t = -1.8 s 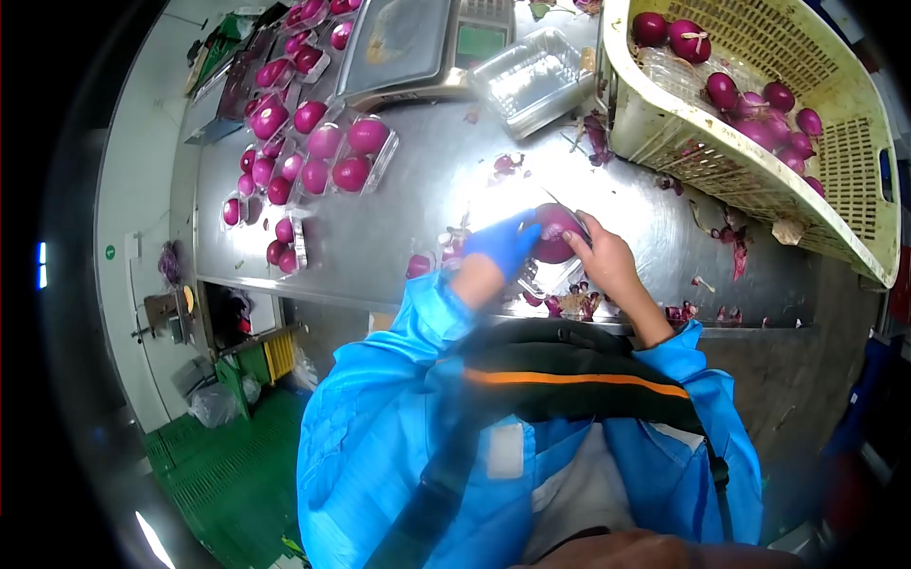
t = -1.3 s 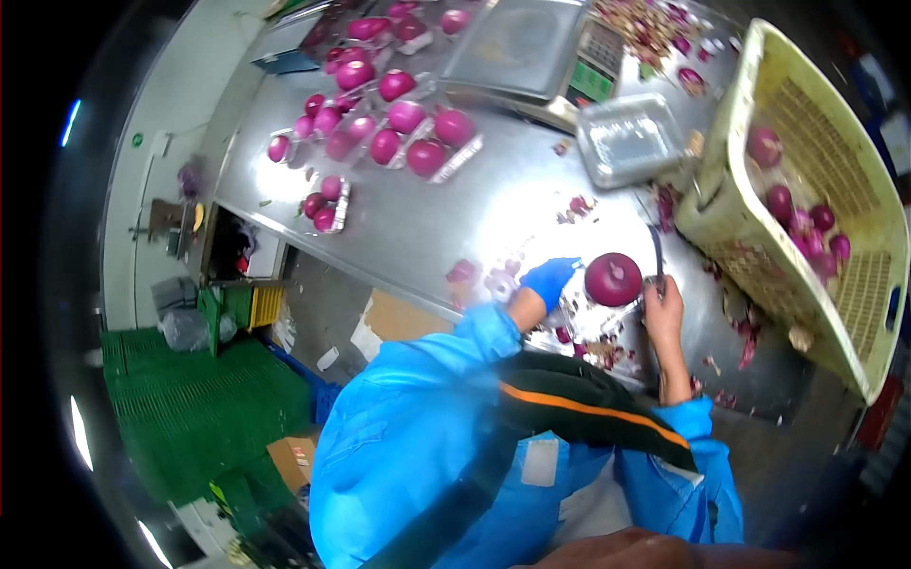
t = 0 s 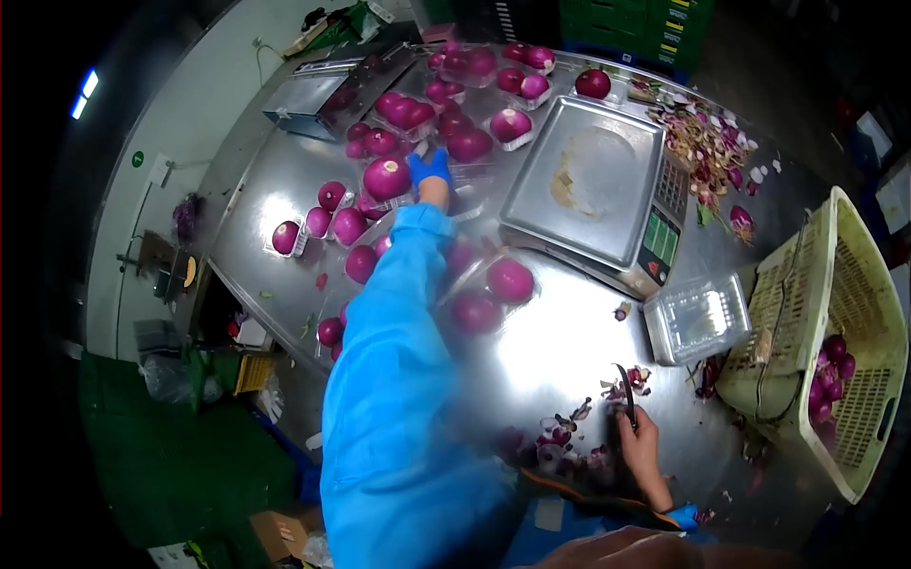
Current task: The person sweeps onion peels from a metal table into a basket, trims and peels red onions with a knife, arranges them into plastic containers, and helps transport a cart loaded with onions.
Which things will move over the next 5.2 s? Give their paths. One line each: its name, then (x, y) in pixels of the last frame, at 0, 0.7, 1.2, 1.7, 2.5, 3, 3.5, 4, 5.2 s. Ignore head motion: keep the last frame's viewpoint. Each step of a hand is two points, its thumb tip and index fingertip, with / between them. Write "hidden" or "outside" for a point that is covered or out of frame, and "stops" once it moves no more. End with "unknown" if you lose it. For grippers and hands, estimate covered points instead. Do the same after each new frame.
curved knife: (628, 395) (688, 446) (718, 460) (733, 471) (750, 500) (788, 516) (758, 507) (768, 512) (748, 510)
clear plastic container: (464, 152) (497, 167) (497, 167) hidden hidden hidden hidden hidden hidden
clear plastic container: (697, 319) (710, 315) (664, 426) (661, 463) stops
magenta red onion: (807, 392) (807, 392) (807, 392) (807, 392) (866, 406) (789, 507) (753, 510) stops
left hand: (437, 152)/(423, 147) (690, 356)/(686, 340) (647, 453)/(640, 448) (857, 409)/(873, 395) (859, 433)/(876, 386) (771, 540)/(811, 476) (740, 538)/(775, 477) (738, 531)/(777, 486) (758, 523)/(764, 483)
right hand: (620, 415)/(618, 413) (670, 463)/(664, 460) (698, 475)/(692, 471) (728, 481)/(725, 477) (751, 499)/(750, 495) (787, 526)/(800, 518) (752, 518)/(773, 509) (759, 517)/(763, 511) (742, 524)/(765, 511)

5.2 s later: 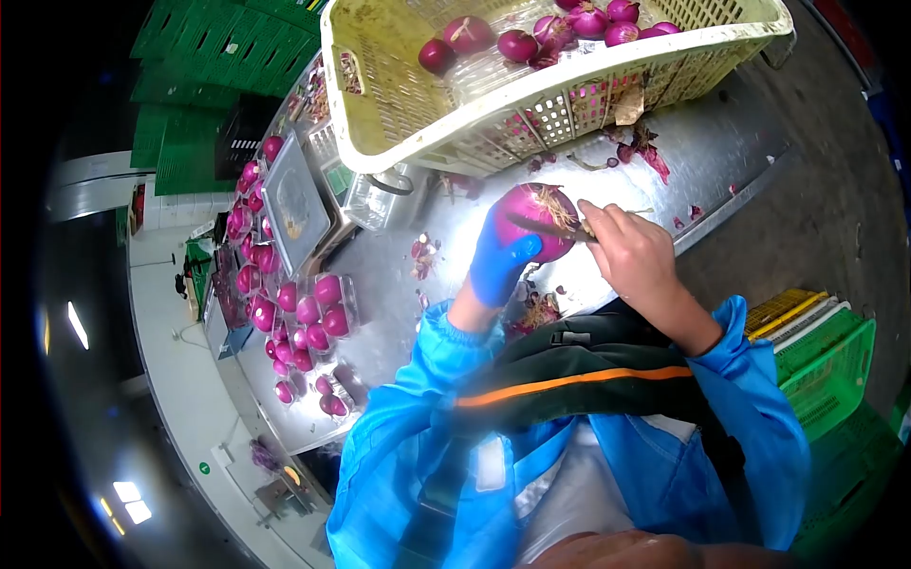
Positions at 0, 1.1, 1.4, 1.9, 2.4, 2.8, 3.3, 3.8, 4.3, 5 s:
curved knife: (558, 230) (559, 223) (561, 221) (584, 186) (547, 221) (571, 227) (587, 211) (603, 194) (701, 160) (621, 180)
magenta red onion: (535, 223) (521, 225) (526, 229) (536, 240) (476, 268) (466, 267) stops
large red onion: (467, 36) (467, 36) (467, 36) (467, 36) (467, 36) (467, 36) (475, 37) (467, 6) (551, 137) (546, 239)
left hand: (533, 242)/(538, 191) (539, 247)/(506, 190) (553, 252)/(493, 194) (548, 270)/(513, 195) (492, 285)/(462, 238) (374, 107)/(375, 74) (488, 19)/(468, 18) (479, 20)/outside (511, 148)/(553, 103) (527, 237)/(548, 190)
right hand: (598, 242)/(586, 205) (591, 239)/(581, 207) (589, 230)/(583, 198) (564, 221)/(558, 202) (542, 251)/(550, 255) (566, 234)/(577, 232) (603, 214)/(603, 198) (602, 200)/(605, 195) (671, 179)/(659, 164) (651, 210)/(645, 189)

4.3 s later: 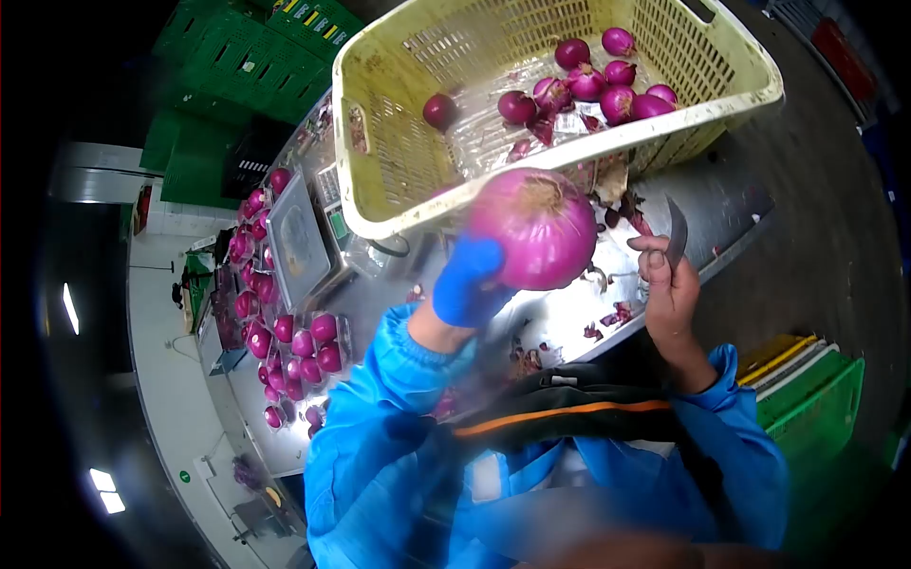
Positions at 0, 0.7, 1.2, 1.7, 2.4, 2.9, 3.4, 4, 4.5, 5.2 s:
curved knife: (676, 239) (605, 247) (604, 263) (552, 309) (566, 287) (597, 264) (503, 306) (494, 305) (497, 299) (479, 327)
large red onion: (531, 229) (524, 311) (551, 274) (536, 313) (530, 299) (528, 295) (440, 331) (300, 257) stops
left hand: (492, 248)/(538, 190) (507, 314)/(531, 265) (558, 337)/(514, 240) (533, 333)/(531, 273) (531, 321)/(513, 260) (545, 334)/(506, 254) (454, 354)/(411, 304) (311, 247)/(274, 249) (394, 250)/(390, 248) (355, 274)/(354, 275)
right hand: (646, 257)/(636, 243) (633, 276)/(627, 256) (594, 271)/(574, 284) (586, 303)/(574, 287) (583, 308)/(580, 281) (588, 294)/(583, 277) (500, 331)/(500, 311) (493, 323)/(495, 317) (500, 318)/(503, 313) (483, 343)/(485, 336)

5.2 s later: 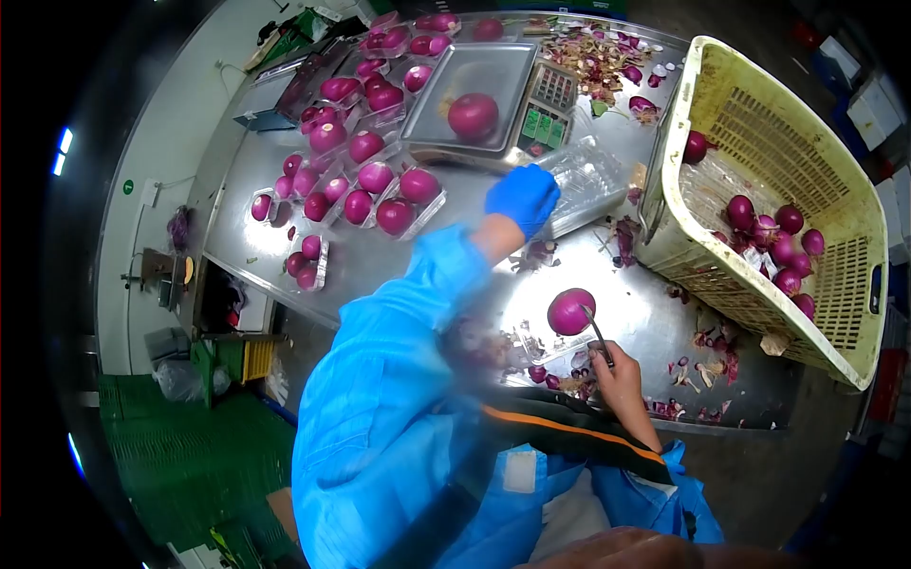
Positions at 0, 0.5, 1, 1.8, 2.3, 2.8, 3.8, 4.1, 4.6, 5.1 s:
curved knife: (599, 337) (571, 322) (580, 309) (574, 321) (538, 320) (531, 312) (522, 289) (532, 307) (634, 346) (673, 367)
large red onion: (473, 117) (473, 117) (472, 104) (464, 247) (473, 251) (479, 241) (355, 103) (355, 103) hidden hidden
clear plastic container: (572, 185) (485, 255) (473, 255) (473, 255) (474, 260) (484, 247) (354, 113) hidden hidden hidden
left hand: (553, 194)/(547, 190) (478, 250)/(474, 213) (489, 116)/(468, 88) (454, 223)/(461, 203) (457, 227)/(460, 211) (443, 238)/(450, 231) (359, 126)/(343, 123) (350, 106)/(350, 99) (766, 161)/(772, 149) (711, 234)/(710, 225)
right hand: (593, 353)/(594, 347) (567, 339)/(568, 331) (573, 326)/(574, 320) (566, 338)/(565, 332) (535, 335)/(536, 329) (525, 329)/(530, 327) (515, 304)/(518, 303) (530, 320)/(536, 320) (624, 350)/(627, 350) (669, 359)/(663, 352)

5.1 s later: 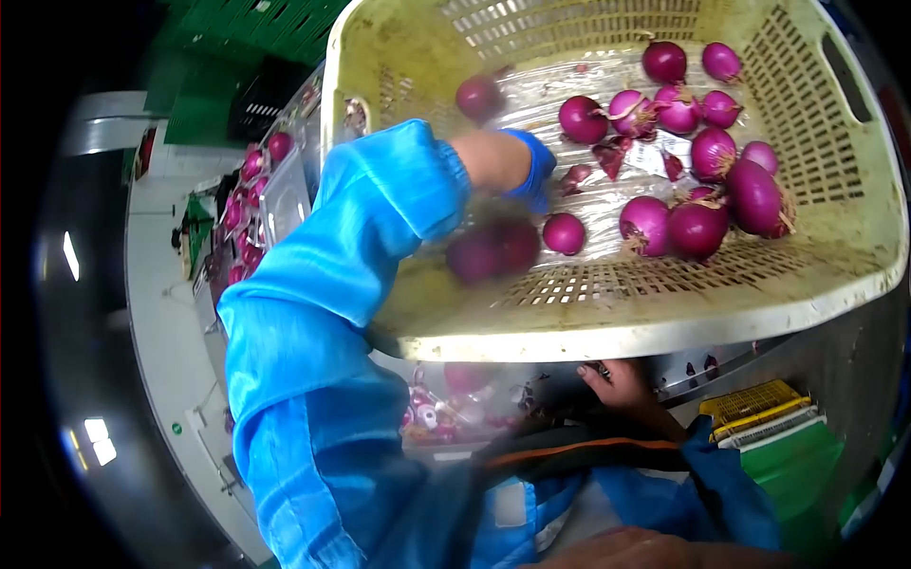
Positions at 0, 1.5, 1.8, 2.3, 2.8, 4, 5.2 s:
curved knife: (598, 370) (652, 392) (599, 441) (590, 417) (598, 426) (596, 392) (612, 363)
large dark red onion: (492, 250) outside (532, 516) (541, 504) (546, 480) (557, 445) (547, 474)
left hand: (533, 207)/(536, 185) (435, 487)/(549, 298) (533, 495)/(551, 383) (531, 495)/(552, 414) (549, 466)/(551, 395) (558, 441)/(545, 352) (553, 467)/(532, 381)
right hand: (581, 371)/(583, 353) (637, 407)/(629, 396) (619, 457)/(620, 448) (619, 418)/(616, 403) (600, 434)/(605, 419) (596, 417)/(604, 390) (604, 396)/(591, 374)

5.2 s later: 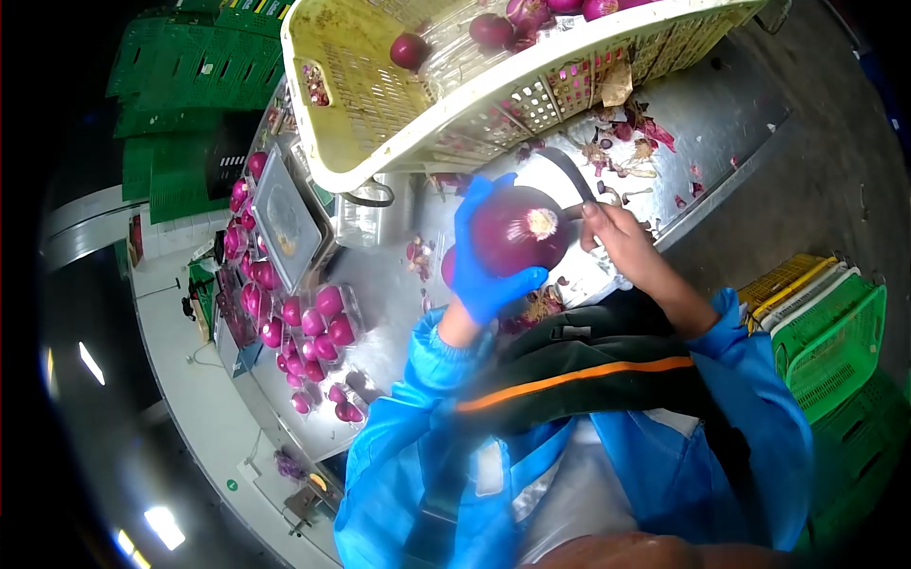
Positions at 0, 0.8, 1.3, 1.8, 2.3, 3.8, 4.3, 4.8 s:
curved knife: (576, 179) (543, 235) (539, 211) (510, 249) (488, 278) (469, 276) (457, 272) (369, 275)
large dark red onion: (518, 233) (513, 270) (510, 268) (430, 288) (281, 249) (270, 254) (292, 249) (377, 313)
clear plastic container: (373, 213) (373, 213) (373, 213) (373, 213) (373, 213) (368, 310) (377, 299) (372, 318)
left hand: (548, 277)/(487, 182) (511, 287)/(510, 214) (489, 272)/(513, 223) (456, 301)/(423, 241) (307, 240)/(267, 233) (356, 291)/(317, 285) (309, 242)/(274, 241) (370, 325)/(350, 322)
right hand: (581, 208)/(566, 206) (581, 245)/(562, 218) (554, 242)/(541, 225) (563, 249)/(555, 228) (500, 290)/(496, 280) (473, 286)/(473, 279) (462, 280)/(461, 272) (379, 283)/(377, 265)

